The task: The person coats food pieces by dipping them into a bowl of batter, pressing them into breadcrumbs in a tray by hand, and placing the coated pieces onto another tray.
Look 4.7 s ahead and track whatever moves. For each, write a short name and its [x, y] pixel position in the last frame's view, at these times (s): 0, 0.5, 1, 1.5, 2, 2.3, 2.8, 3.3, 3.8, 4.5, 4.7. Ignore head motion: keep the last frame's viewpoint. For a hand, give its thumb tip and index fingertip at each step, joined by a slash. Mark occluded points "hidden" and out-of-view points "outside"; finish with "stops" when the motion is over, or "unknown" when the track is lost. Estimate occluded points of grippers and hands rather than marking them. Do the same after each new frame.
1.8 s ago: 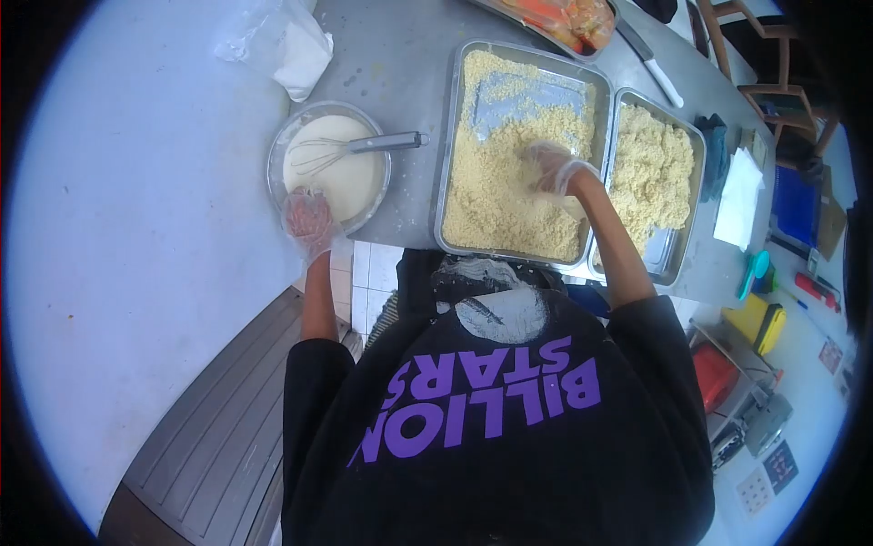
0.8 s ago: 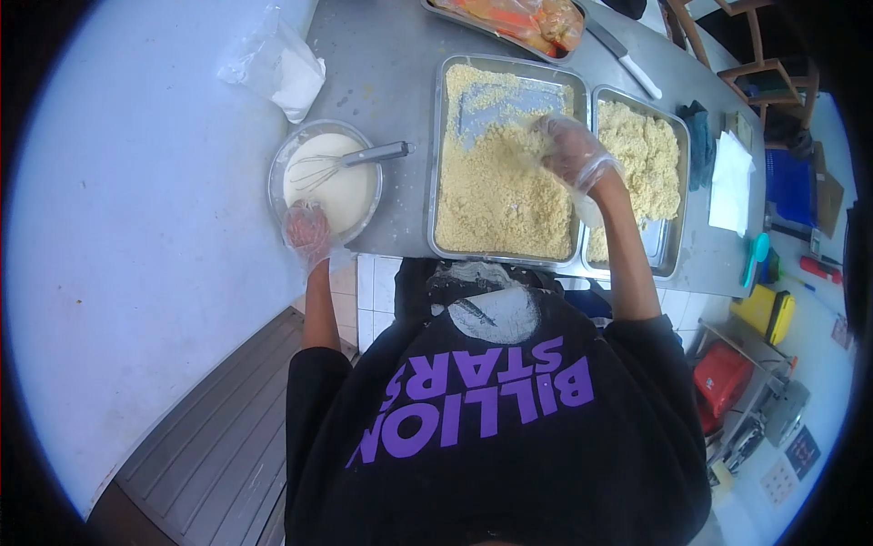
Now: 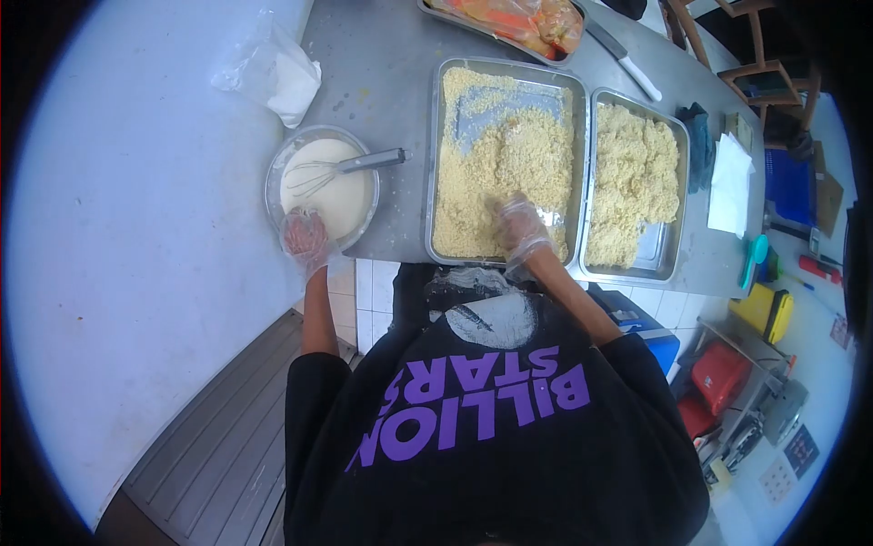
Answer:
right hand: [492, 223]/[496, 206] [522, 182]/[540, 164] [484, 231]/[478, 213] [522, 161]/[537, 132] [504, 241]/[500, 223] [537, 209]/[542, 189] [533, 240]/[533, 226] [542, 116]/[549, 107] [473, 108]/[495, 90] [474, 157]/[472, 121] [468, 137]/[477, 102]

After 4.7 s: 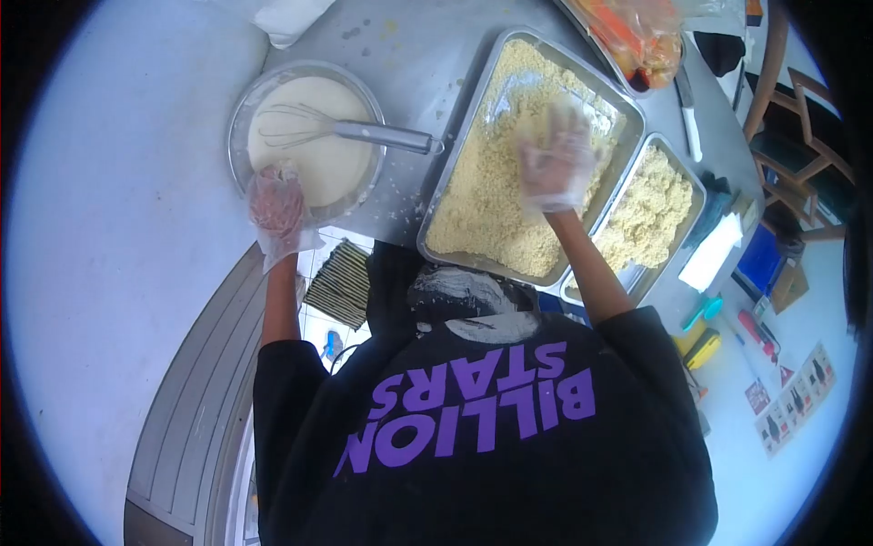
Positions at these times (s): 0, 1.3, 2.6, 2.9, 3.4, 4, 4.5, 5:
breadcrumb-coated food piece: hidden [564, 150] [666, 279] [637, 275] [621, 266] [629, 269] hidden hidden
left hand: [296, 186]/[276, 172] [294, 177]/[275, 166] [285, 169]/[269, 158] [279, 169]/[269, 153] [283, 167]/[265, 151] [286, 172]/[265, 156] [283, 189]/[274, 171] [275, 197]/[267, 172]
right hand: [513, 141]/[540, 104] [559, 161]/[573, 138] [668, 295]/[682, 283] [636, 278]/[650, 278] [636, 279]/[644, 275] [646, 280]/[652, 275] [640, 269]/[660, 262] [483, 204]/[503, 176]

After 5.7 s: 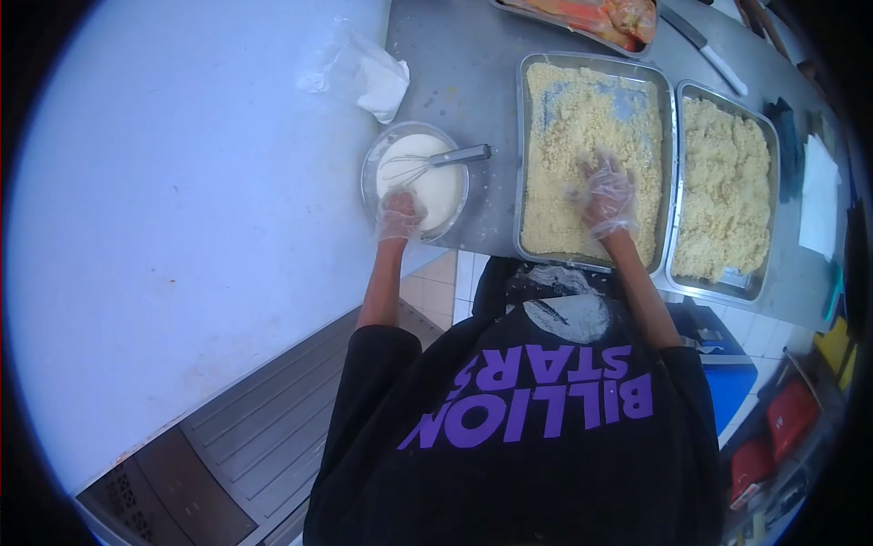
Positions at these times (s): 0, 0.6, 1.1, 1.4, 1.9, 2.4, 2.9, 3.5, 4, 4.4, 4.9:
batter-coated food piece: hidden hidden [422, 196] [419, 194] [408, 187] [403, 196] [409, 203] [417, 210] [403, 201] [385, 202] [373, 204]
left hand: [421, 213]/[410, 195] [406, 216]/[392, 196] [407, 211]/[392, 195] [426, 201]/[411, 198] [398, 199]/[386, 191] [408, 206]/[393, 196] [415, 197]/[401, 201] [415, 218]/[407, 205] [403, 216]/[391, 200] [361, 211]/[358, 206] [351, 214]/[347, 208]

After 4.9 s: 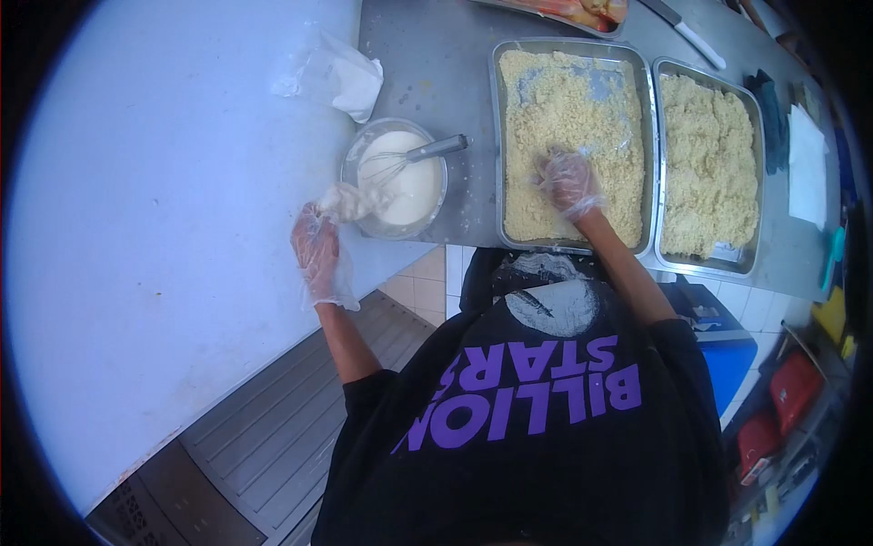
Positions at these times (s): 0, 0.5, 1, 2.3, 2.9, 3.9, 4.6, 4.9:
batter-coated food piece: [351, 202] [349, 200] [349, 200] [347, 197] [347, 197] [344, 180] [357, 171] [355, 169]
left hand: [329, 213]/[325, 208] [328, 211]/[324, 206] [325, 212]/[321, 205] [323, 211]/[319, 201] [323, 209]/[319, 202] [314, 193]/[310, 186] [325, 188]/[320, 181] [323, 185]/[320, 178]

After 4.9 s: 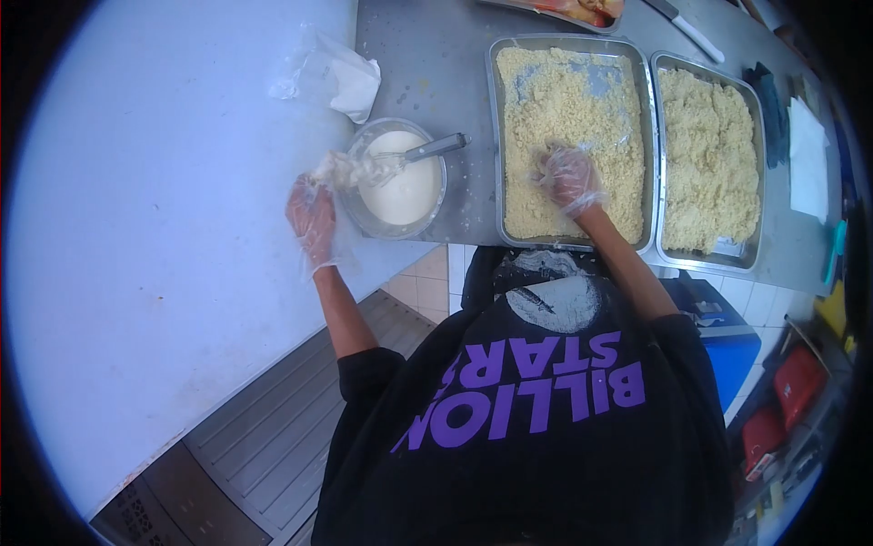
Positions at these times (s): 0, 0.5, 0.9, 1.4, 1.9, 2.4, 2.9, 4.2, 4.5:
batter-coated food piece: [355, 169] [345, 168] [354, 170] [352, 169] [490, 133] [582, 175] hidden hidden hidden
left hand: [323, 186]/[319, 179] [309, 186]/[301, 177] [321, 184]/[315, 177] [321, 186]/[319, 181] [488, 148]/[478, 128] [486, 188]/[478, 170] [403, 194]/[391, 186] stops
right hand: [537, 176]/[540, 153] [558, 138]/[576, 115] [517, 197]/[530, 174] [594, 138]/[604, 107] [651, 144]/[643, 130] [612, 153]/[612, 163] [572, 127]/[582, 126] [602, 151]/[595, 137] [607, 178]/[607, 174]

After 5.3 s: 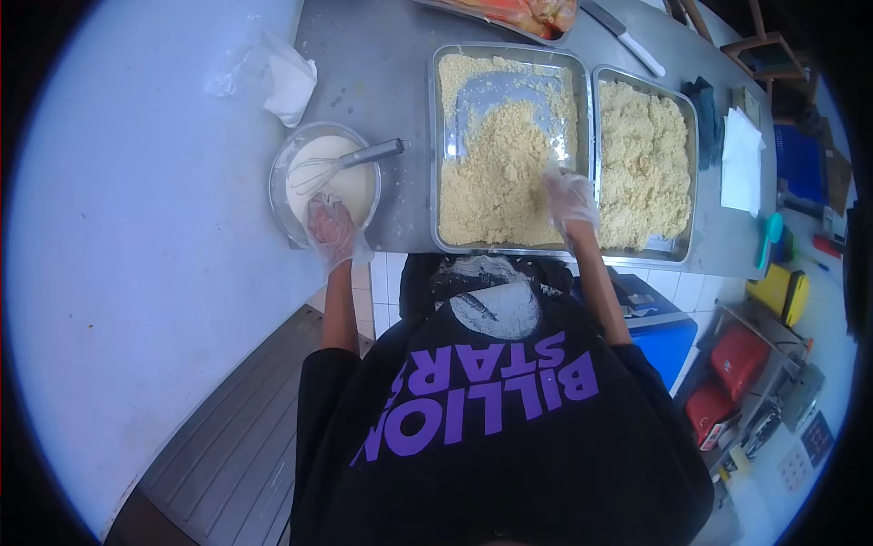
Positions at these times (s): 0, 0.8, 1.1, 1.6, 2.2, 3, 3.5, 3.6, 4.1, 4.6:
right hand: [549, 176]/[548, 178] [494, 145]/[503, 139] [509, 136]/[508, 124] [479, 138]/[494, 106] [465, 202]/[468, 186] [481, 177]/[490, 143] [484, 144]/[498, 113] [481, 144]/[494, 112] [496, 110]/[517, 91] [460, 122]/[476, 90]

